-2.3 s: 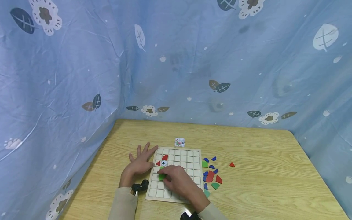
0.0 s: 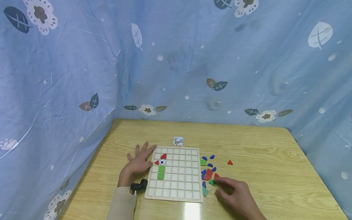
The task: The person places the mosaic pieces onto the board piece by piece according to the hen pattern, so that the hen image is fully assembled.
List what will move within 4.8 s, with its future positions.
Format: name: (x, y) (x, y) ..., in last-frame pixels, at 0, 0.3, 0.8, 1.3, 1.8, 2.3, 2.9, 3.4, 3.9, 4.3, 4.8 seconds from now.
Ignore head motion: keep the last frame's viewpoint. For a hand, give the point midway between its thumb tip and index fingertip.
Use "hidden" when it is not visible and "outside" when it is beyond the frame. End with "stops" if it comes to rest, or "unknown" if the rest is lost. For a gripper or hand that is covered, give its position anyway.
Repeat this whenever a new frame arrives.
dark green quarter-circle tile: (212, 182) (212, 182) (212, 182) (212, 182) (213, 182) (194, 179) (170, 178) (161, 182) stops
right hand: (215, 187) (212, 183) (211, 183) (213, 184) (214, 183) (196, 180) (170, 180) (159, 183) (158, 185) (158, 187) (169, 188)

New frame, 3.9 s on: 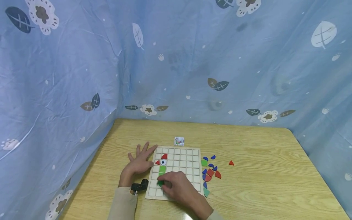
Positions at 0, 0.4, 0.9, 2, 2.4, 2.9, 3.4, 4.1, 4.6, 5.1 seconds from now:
light green square tile: (205, 163) (205, 163) (205, 163) (205, 163) (205, 163) (204, 163) (204, 163) (197, 174) (186, 179) (177, 185)
right hand: (159, 185) (159, 187) (170, 188) (210, 169) (208, 164) (206, 163) (206, 164) (200, 175) (189, 181) (178, 185)

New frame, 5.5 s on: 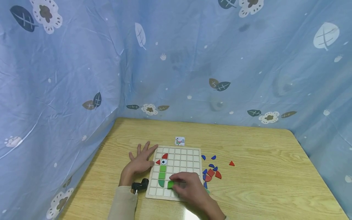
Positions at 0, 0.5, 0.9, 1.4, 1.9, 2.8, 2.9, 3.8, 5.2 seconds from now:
dark green quarter-circle tile: (208, 192) (208, 192) (208, 192) hidden hidden (213, 194) (214, 193) (212, 192) (182, 186)
right hand: (172, 185) (167, 184) (170, 185) (190, 191) (207, 197) (211, 195) (213, 194) (211, 193) (181, 186)

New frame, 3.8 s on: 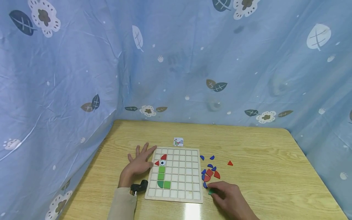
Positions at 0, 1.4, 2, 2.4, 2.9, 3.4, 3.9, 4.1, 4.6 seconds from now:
dark green quarter-circle tile: (211, 192) (181, 186) (173, 186) stops
right hand: (210, 193) (180, 186) (172, 186) (172, 185) (172, 185) (178, 184) (205, 178) (215, 174) (229, 162)

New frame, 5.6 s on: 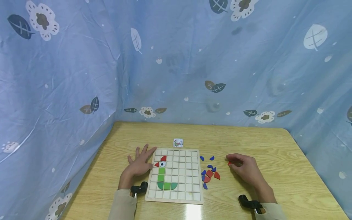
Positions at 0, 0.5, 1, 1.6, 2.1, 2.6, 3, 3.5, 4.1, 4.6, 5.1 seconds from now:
small red triangle tile: (230, 163) (228, 167) (218, 175) (186, 183) (169, 191) (166, 193) (166, 196) stops
right hand: (230, 162) (229, 165) (218, 174) (186, 183) (168, 192) (162, 195) (162, 198) (163, 199) (164, 198) (188, 185) (214, 179)

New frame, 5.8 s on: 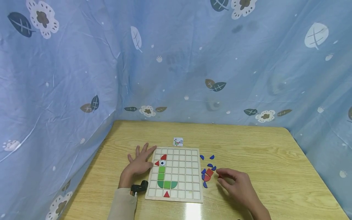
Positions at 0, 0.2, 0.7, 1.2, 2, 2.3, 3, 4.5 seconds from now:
red quarter-circle tile: (219, 176) (219, 175) (222, 185) (222, 186) (220, 185) (214, 181) (194, 178) (181, 177)
right hand: (218, 177) (217, 175) (223, 183) (224, 186) (219, 185) (213, 181) (192, 178) (179, 178)

